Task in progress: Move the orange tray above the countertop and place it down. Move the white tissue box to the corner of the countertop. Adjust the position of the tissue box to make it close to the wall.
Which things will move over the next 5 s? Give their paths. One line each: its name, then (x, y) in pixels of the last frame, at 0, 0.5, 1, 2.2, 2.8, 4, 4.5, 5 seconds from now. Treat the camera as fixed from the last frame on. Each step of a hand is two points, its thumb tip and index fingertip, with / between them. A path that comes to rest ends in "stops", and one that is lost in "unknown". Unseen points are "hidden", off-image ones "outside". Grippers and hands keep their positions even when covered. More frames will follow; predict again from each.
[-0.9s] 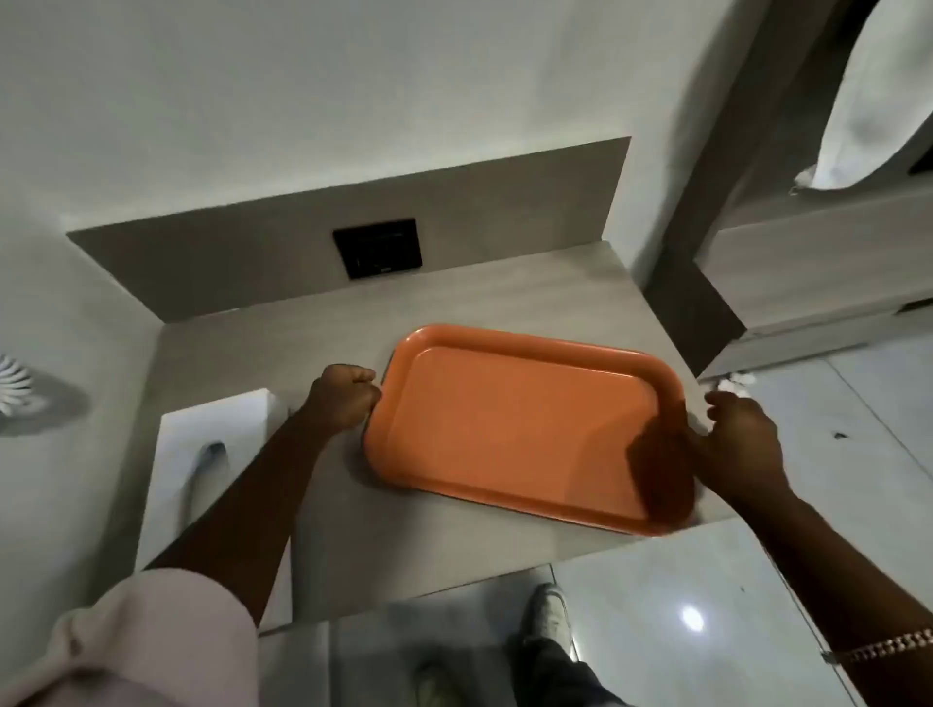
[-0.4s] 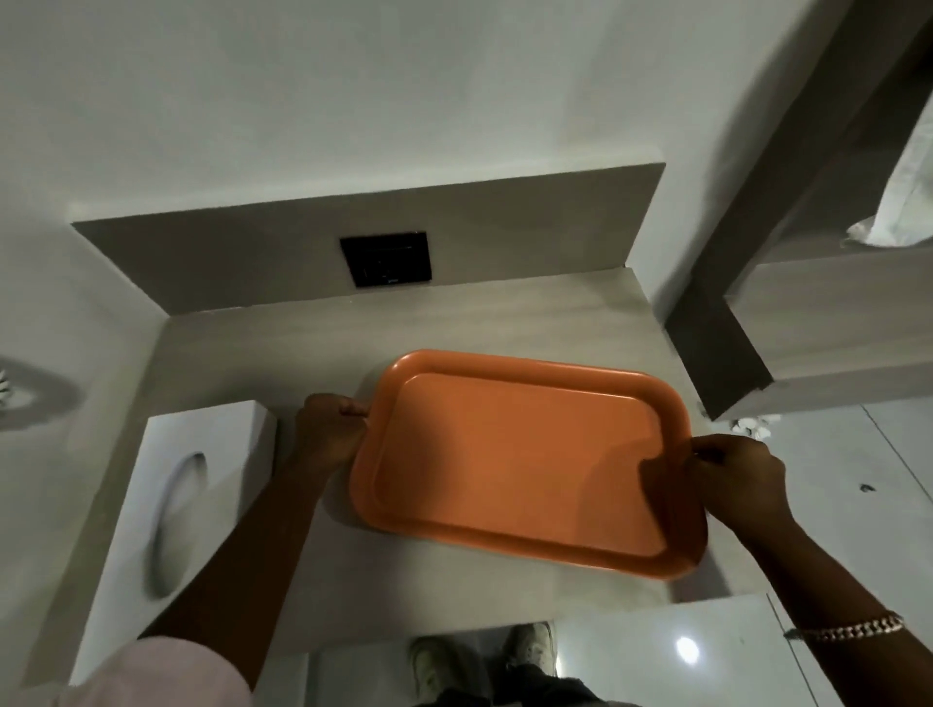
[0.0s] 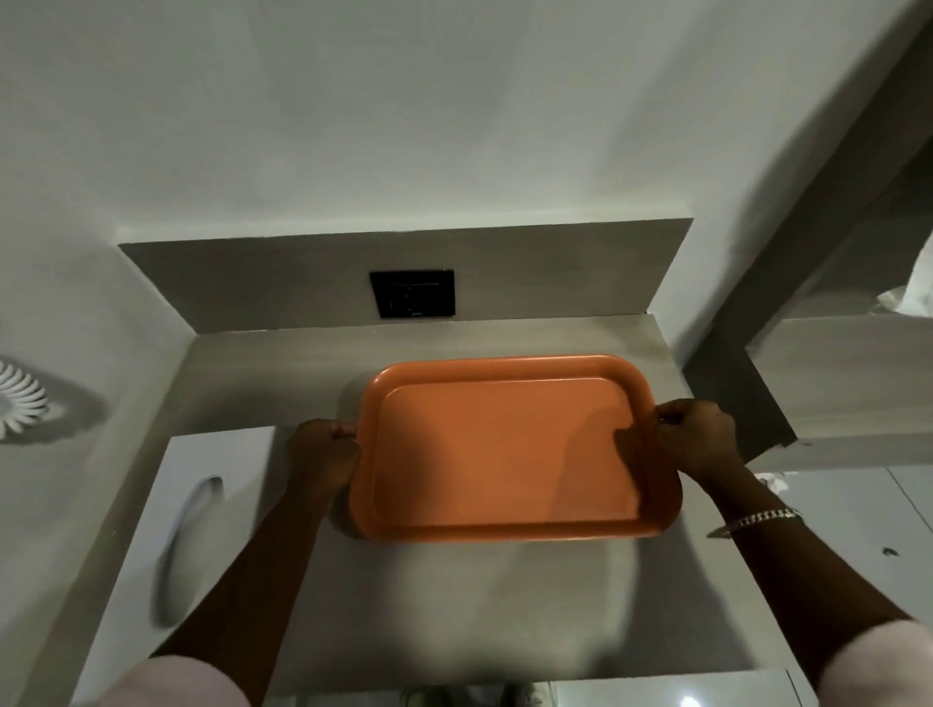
orange plastic tray: (512, 448) (508, 448) (505, 450) (495, 382) (483, 384) stops
white tissue box: (189, 554) (189, 554) (189, 554) (189, 554) (189, 554) (156, 526) (140, 514) (120, 515)
left hand: (358, 450)/(365, 436) (353, 439)/(356, 421) (492, 585)/(467, 509) (471, 497)/(448, 436) (417, 497)/(372, 437) (233, 527)/(120, 494) (213, 514)/(111, 479) (211, 630)/(148, 570)
right hand: (662, 428)/(645, 430) (641, 429)/(653, 417) (517, 570)/(542, 493) (507, 494)/(529, 433) (458, 513)/(473, 433) (313, 586)/(299, 514) (314, 591)/(298, 516) (213, 582)/(160, 512)

